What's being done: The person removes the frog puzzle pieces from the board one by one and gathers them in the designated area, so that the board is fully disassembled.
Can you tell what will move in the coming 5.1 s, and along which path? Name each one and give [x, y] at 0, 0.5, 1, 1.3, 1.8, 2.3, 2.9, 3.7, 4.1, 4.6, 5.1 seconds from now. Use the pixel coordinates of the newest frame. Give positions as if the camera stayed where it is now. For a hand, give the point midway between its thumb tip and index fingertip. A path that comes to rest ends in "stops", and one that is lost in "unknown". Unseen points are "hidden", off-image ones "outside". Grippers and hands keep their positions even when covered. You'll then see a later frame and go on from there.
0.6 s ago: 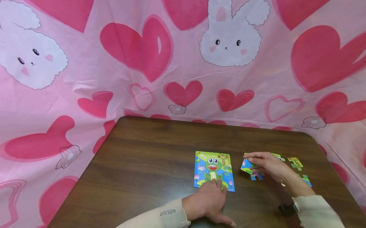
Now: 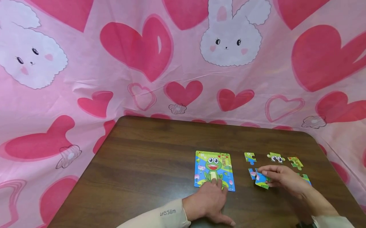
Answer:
blue corner puzzle piece with pink lotus and lily pad: [262, 181] [260, 191] [261, 195] stops
right hand: [261, 173] [259, 184] [261, 185] [264, 181] [260, 175] [241, 168] [217, 163] [209, 166] [207, 172] stops

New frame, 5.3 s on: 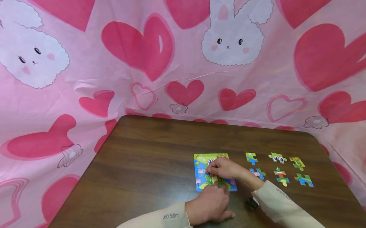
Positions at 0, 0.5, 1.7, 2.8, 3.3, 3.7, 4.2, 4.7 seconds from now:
green frog belly and legs puzzle piece: [215, 181] [214, 180] [240, 162] [282, 176] [285, 186] [287, 193] [290, 198] [291, 200]
left hand: [229, 211] [230, 209] [224, 206] stops
right hand: [209, 174] [209, 177] [236, 156] [278, 170] [282, 182] [285, 190] [287, 192] [289, 188]

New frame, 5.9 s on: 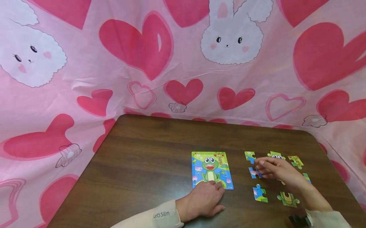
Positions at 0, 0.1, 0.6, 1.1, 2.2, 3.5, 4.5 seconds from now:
left hand: [223, 204] [223, 204] [223, 204] [223, 204] [214, 178] unknown
right hand: [259, 163] [256, 162] [236, 164] [223, 167] [218, 172] [219, 172] [224, 168]

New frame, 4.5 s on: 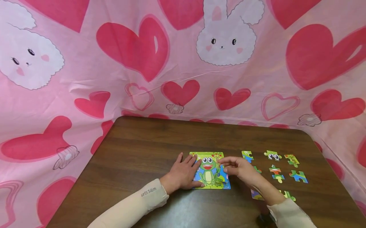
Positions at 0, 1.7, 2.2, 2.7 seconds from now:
blue corner puzzle piece with lotus bud: [223, 174] hidden [312, 197] [310, 197]

